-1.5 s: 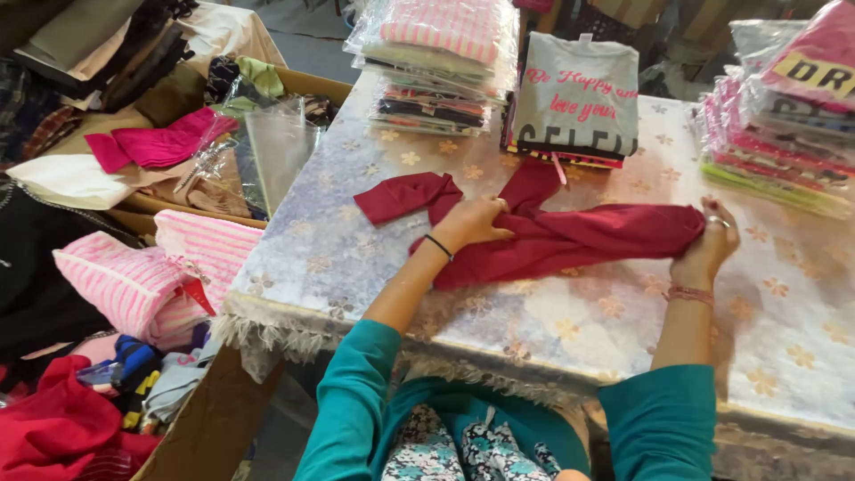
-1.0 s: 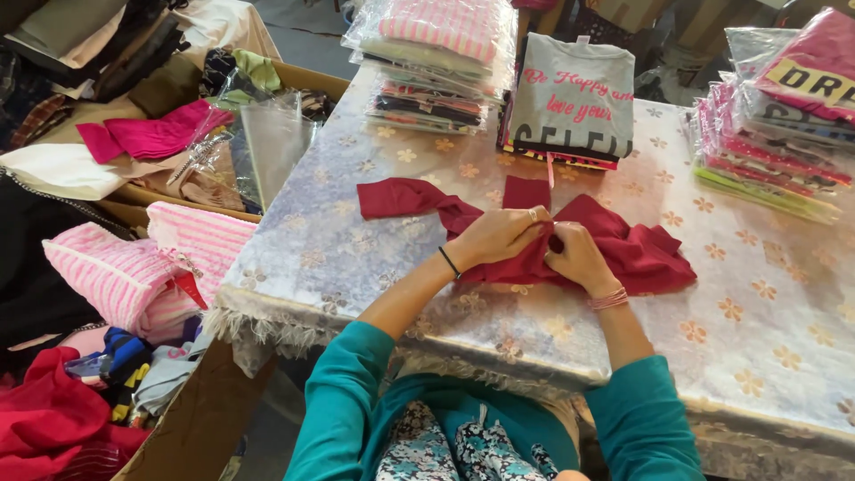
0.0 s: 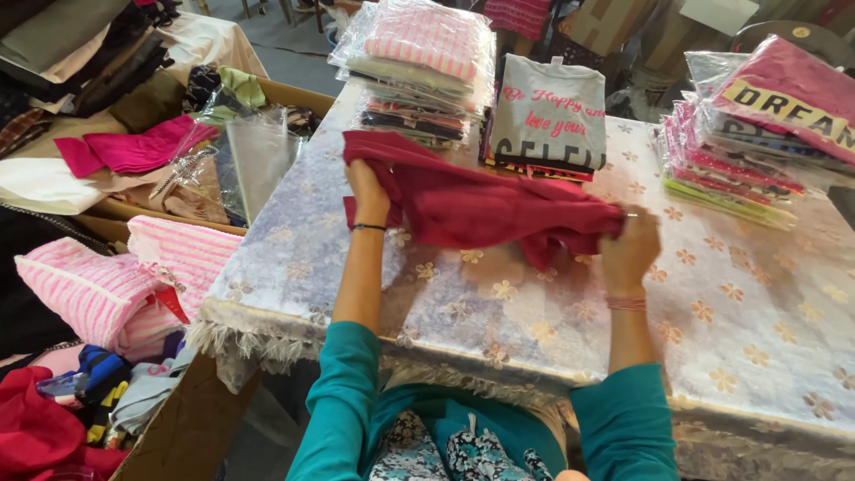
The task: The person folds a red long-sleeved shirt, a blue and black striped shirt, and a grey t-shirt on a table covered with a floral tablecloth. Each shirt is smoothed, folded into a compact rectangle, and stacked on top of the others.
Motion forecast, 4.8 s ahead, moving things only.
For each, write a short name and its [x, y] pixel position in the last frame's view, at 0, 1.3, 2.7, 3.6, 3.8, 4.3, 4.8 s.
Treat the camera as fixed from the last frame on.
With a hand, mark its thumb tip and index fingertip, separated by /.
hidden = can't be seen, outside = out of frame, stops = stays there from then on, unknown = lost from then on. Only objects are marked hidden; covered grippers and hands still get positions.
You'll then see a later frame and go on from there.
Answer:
red long-sleeved shirt: [488, 210] [557, 233] [494, 227] [490, 262] [482, 255] [689, 196] [497, 277]
left hand: [361, 147]/[369, 138] [348, 135]/[366, 121] [454, 185]/[442, 166] [402, 164]/[408, 156] [437, 162]/[447, 160] [648, 54]/[639, 48] [392, 182]/[397, 178]
right hand: [615, 226]/[617, 206] [678, 216]/[670, 217] [651, 218]/[660, 210] [502, 348]/[510, 309] [571, 297]/[566, 277] [784, 300]/[830, 270] [526, 319]/[513, 304]

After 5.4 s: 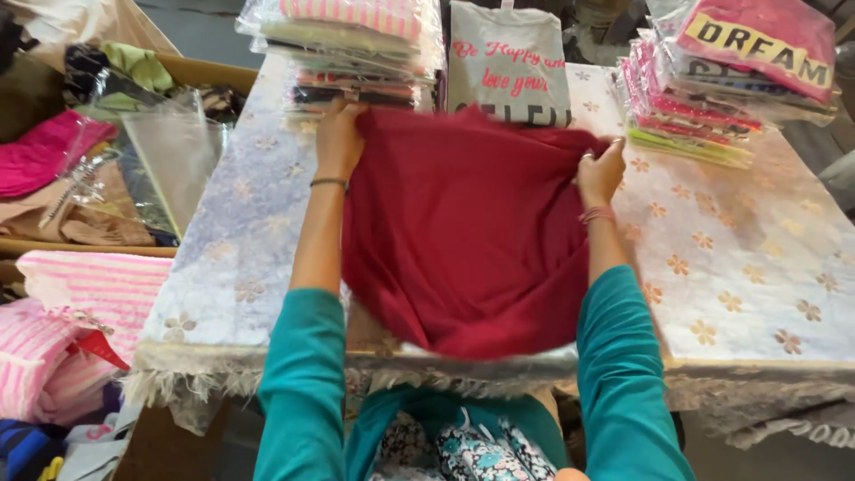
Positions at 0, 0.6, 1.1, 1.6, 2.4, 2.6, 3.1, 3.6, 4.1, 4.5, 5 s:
red long-sleeved shirt: [468, 227] [466, 226] [458, 239] [468, 233] [459, 239] [454, 239] [462, 223] [455, 218] [464, 234] stops
left hand: [349, 128]/[362, 112] [370, 328]/[376, 270] [331, 313]/[326, 291] [325, 260]/[323, 263] [312, 290]/[301, 278] [376, 246]/[362, 232] [399, 166]/[388, 164] [316, 232]/[307, 233] [312, 276]/[299, 266] [434, 256]/[430, 217] [427, 258]/[413, 212]
right hand: [584, 148]/[603, 137] [566, 340]/[565, 296] [689, 410]/[683, 386] [592, 172]/[598, 136] [597, 368]/[590, 346] [596, 345]/[585, 324] [600, 251]/[593, 247] [598, 281]/[592, 282] [619, 321]/[629, 307] [524, 297]/[526, 255] [484, 208]/[488, 179]

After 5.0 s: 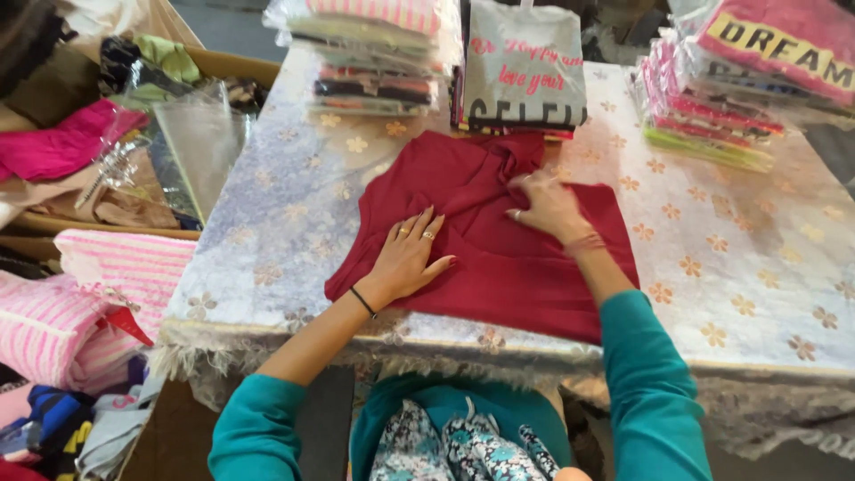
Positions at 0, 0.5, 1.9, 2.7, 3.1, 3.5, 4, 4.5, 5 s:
left hand: [452, 259]/[439, 214] [420, 206]/[396, 181] [403, 223]/[402, 210] [400, 214]/[394, 202] [399, 207]/[391, 201] [396, 211]/[382, 208] [392, 211]/[384, 207] [449, 306]/[436, 256] [367, 293]/[377, 282]
right hand: [509, 212]/[514, 183] [506, 171]/[515, 159] [790, 265]/[798, 257] [574, 271]/[567, 254] [616, 236]/[613, 234] [627, 262]/[632, 260] [607, 248]/[611, 244] [579, 333]/[589, 292] [624, 331]/[623, 317]

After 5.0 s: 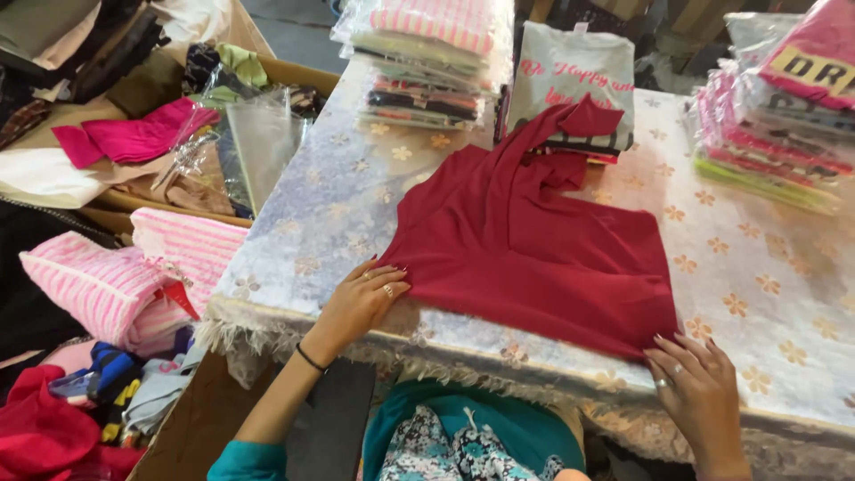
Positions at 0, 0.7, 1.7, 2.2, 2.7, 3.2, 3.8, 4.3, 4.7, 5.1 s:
left hand: [394, 295]/[404, 285] [511, 298]/[516, 248] [511, 291]/[522, 242] [514, 289]/[520, 236] [505, 256]/[487, 234] [516, 280]/[512, 263] [492, 235]/[500, 234] [522, 172]/[516, 156] [569, 180]/[565, 155] [513, 105]/[508, 98]
right hand: [652, 364]/[652, 349] [593, 332]/[599, 292] [599, 100]/[597, 100] [680, 11]/outside outside [801, 374]/[778, 375] [539, 249]/[546, 220] [629, 213]/[632, 196] [618, 213]/[612, 195] [640, 196]/[640, 193]

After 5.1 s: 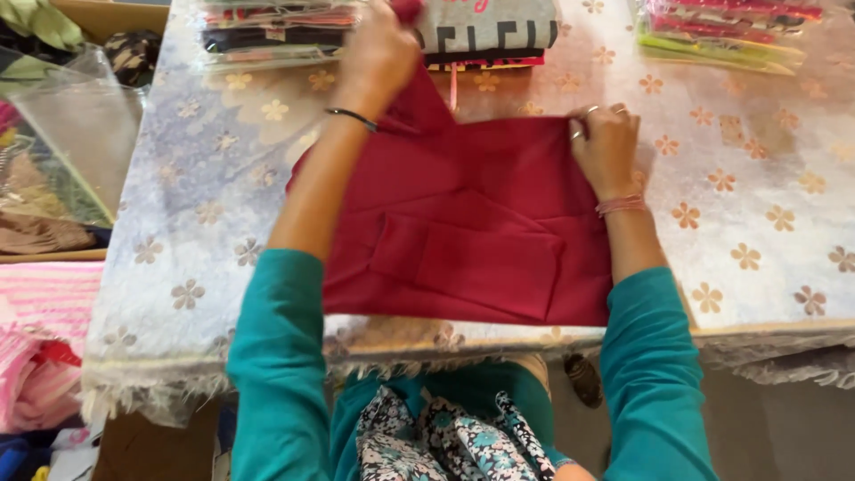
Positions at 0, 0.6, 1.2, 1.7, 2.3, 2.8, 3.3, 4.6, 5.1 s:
red long-sleeved shirt: [454, 220] [461, 229] [465, 256] [463, 220] [471, 229] [461, 236] [453, 227] [422, 227] [460, 238]
left hand: [397, 29]/[389, 20] [341, 6]/outside [369, 145]/[354, 164] [327, 118]/[321, 119] [334, 143]/[331, 127] [332, 141]/[333, 129] [332, 135]/[332, 107] [326, 162]/[317, 138] [318, 160]/[328, 151]
right hand: [573, 122]/[572, 118] [594, 143]/[626, 138] [598, 181]/[596, 174] [588, 153]/[602, 149] [608, 153]/[613, 147] [614, 145]/[620, 140] [598, 135]/[600, 125] [547, 42]/outside [573, 221]/[558, 194]

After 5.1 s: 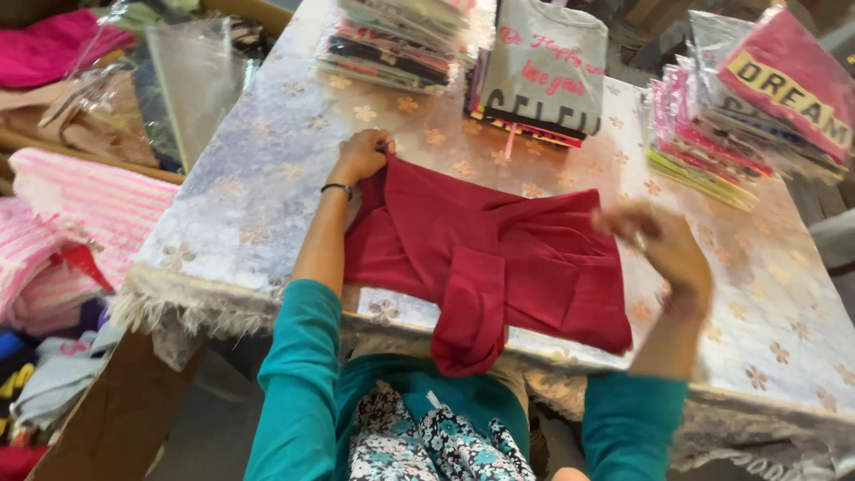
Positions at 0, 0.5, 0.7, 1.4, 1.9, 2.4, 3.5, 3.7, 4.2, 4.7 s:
red long-sleeved shirt: [481, 257] [477, 247] [476, 248] [490, 242] [493, 248] [495, 248] [490, 245] [490, 245] [485, 246] [501, 249]
left hand: [379, 156]/[390, 151] [382, 163]/[402, 156] [384, 164]/[403, 157] [388, 149]/[398, 142] [390, 154]/[401, 147] [396, 155]/[399, 148] [387, 151]/[394, 147] [387, 149]/[395, 146] [460, 155]/[461, 149] [505, 238]/[499, 223]
right hand: [615, 236]/[603, 216] [586, 203]/[583, 182] [582, 201]/[581, 186] [639, 199]/[635, 192] [621, 216]/[623, 209] [616, 218]/[620, 215] [640, 201]/[647, 192] [592, 207]/[598, 183] [565, 222]/[577, 195] [567, 209]/[581, 182]

